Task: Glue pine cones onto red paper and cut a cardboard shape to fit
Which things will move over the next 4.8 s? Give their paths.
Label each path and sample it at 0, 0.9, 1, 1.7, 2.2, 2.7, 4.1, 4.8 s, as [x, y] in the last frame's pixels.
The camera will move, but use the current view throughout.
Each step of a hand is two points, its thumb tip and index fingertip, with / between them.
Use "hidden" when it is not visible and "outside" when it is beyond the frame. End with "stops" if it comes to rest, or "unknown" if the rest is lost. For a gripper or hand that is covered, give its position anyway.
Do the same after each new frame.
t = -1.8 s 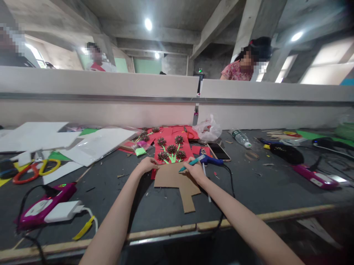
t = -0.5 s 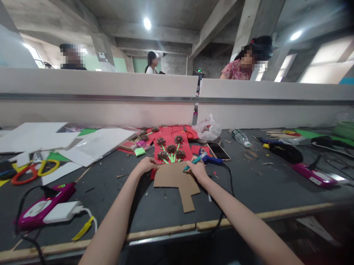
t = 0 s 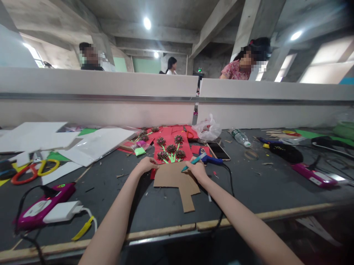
teal pen: [194, 162] [198, 161] [198, 161] [199, 160] [202, 158] [199, 156] [199, 153] [184, 152]
left hand: [159, 167]/[157, 167] [159, 167]/[157, 166] [159, 167]/[157, 167] [159, 167]/[157, 167] [159, 167]/[157, 167] [162, 165]/[159, 164] [156, 161]/[154, 162] [179, 164]/[180, 158]
right hand: [188, 162]/[191, 166] [192, 160]/[196, 164] [191, 160]/[196, 164] [192, 160]/[196, 164] [195, 156]/[198, 161] [194, 152]/[193, 152] [192, 152]/[190, 151] [181, 165]/[177, 150]

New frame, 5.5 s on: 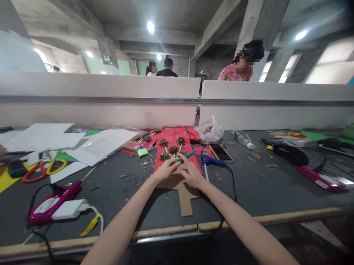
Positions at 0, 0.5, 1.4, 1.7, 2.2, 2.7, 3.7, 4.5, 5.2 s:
brown cardboard piece: [179, 185] [179, 185] [179, 185] [179, 185] [179, 185] [179, 185] [178, 181] [180, 173] [180, 204]
teal pen: [187, 156] [198, 157] [185, 163] [183, 163] [181, 165] [182, 164] [149, 153] [149, 159] [148, 165]
left hand: [182, 164]/[184, 160] [166, 150]/[177, 150] [169, 151]/[180, 151] [172, 154]/[180, 152] [171, 153]/[178, 156] [181, 167]/[181, 166] [149, 157]/[147, 158] unknown
right hand: [183, 170]/[178, 153] [193, 158]/[192, 153] [186, 159]/[184, 161] [184, 161]/[185, 163] [182, 164]/[182, 163] [183, 162]/[181, 162] [190, 171]/[188, 158] [196, 158]/[197, 151] [180, 167]/[181, 171]

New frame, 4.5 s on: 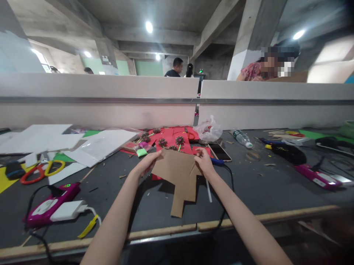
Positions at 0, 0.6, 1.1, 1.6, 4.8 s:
brown cardboard piece: [179, 173] [179, 204] [173, 172] [158, 148] [166, 148]
teal pen: [147, 160] [145, 167] stops
right hand: [195, 158]/[195, 151] [179, 167]/[180, 171] [194, 152]/[193, 160] [190, 137]/[187, 137] unknown

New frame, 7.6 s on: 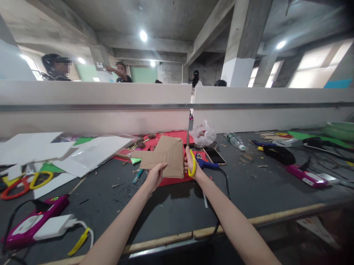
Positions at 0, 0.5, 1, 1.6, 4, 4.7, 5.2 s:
brown cardboard piece: hidden [164, 155] [162, 161] [157, 152] [159, 155] [148, 148] [151, 147]
scissors with red and yellow handles: [189, 149] [190, 149] [195, 148] [194, 150] [187, 171] [186, 170] [186, 151]
right hand: [187, 147]/[185, 159] [178, 154]/[183, 156] [184, 152]/[189, 154] [187, 149]/[188, 156] [202, 150]/[209, 150] [188, 178]/[186, 175] [190, 164]/[192, 158]

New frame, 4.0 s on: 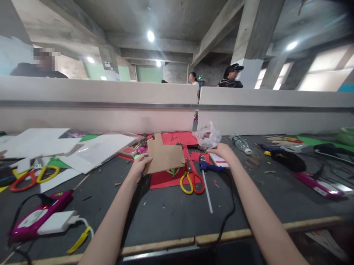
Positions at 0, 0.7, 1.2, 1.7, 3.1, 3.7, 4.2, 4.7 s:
brown cardboard piece: [163, 155] [152, 147] [154, 147] [167, 149] [167, 152] [167, 151] [166, 152] [155, 139]
scissors with red and yellow handles: [190, 173] [189, 172] [190, 152] [203, 149] [201, 152] [198, 152] [199, 152] [189, 154]
left hand: [154, 157]/[151, 155] [142, 153]/[138, 152] [147, 154]/[143, 153] [163, 163]/[159, 155] [155, 156]/[153, 151] [156, 158]/[152, 152] [155, 158]/[151, 152] [149, 152]/[144, 147]
right hand: [206, 152]/[214, 152] [191, 181]/[189, 177] [194, 166]/[196, 160] [191, 152]/[195, 157] [188, 156]/[193, 160] [183, 161]/[191, 159] [183, 159]/[191, 158] [182, 158]/[186, 163]

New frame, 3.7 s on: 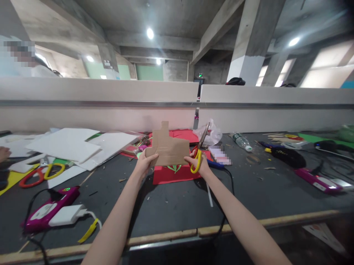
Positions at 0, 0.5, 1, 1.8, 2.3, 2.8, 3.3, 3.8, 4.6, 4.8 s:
brown cardboard piece: [169, 148] [168, 148] [157, 136] [160, 137] stops
scissors with red and yellow handles: [199, 149] [200, 149] [190, 151] [188, 153] stops
left hand: [159, 155]/[154, 149] [158, 155]/[154, 149] [151, 149]/[146, 144] stops
right hand: [185, 157]/[192, 156] [185, 155]/[193, 155] [184, 155]/[187, 159] [183, 159]/[187, 163] [184, 158]/[188, 164] [185, 157]/[188, 164] [184, 158]/[190, 164] stops

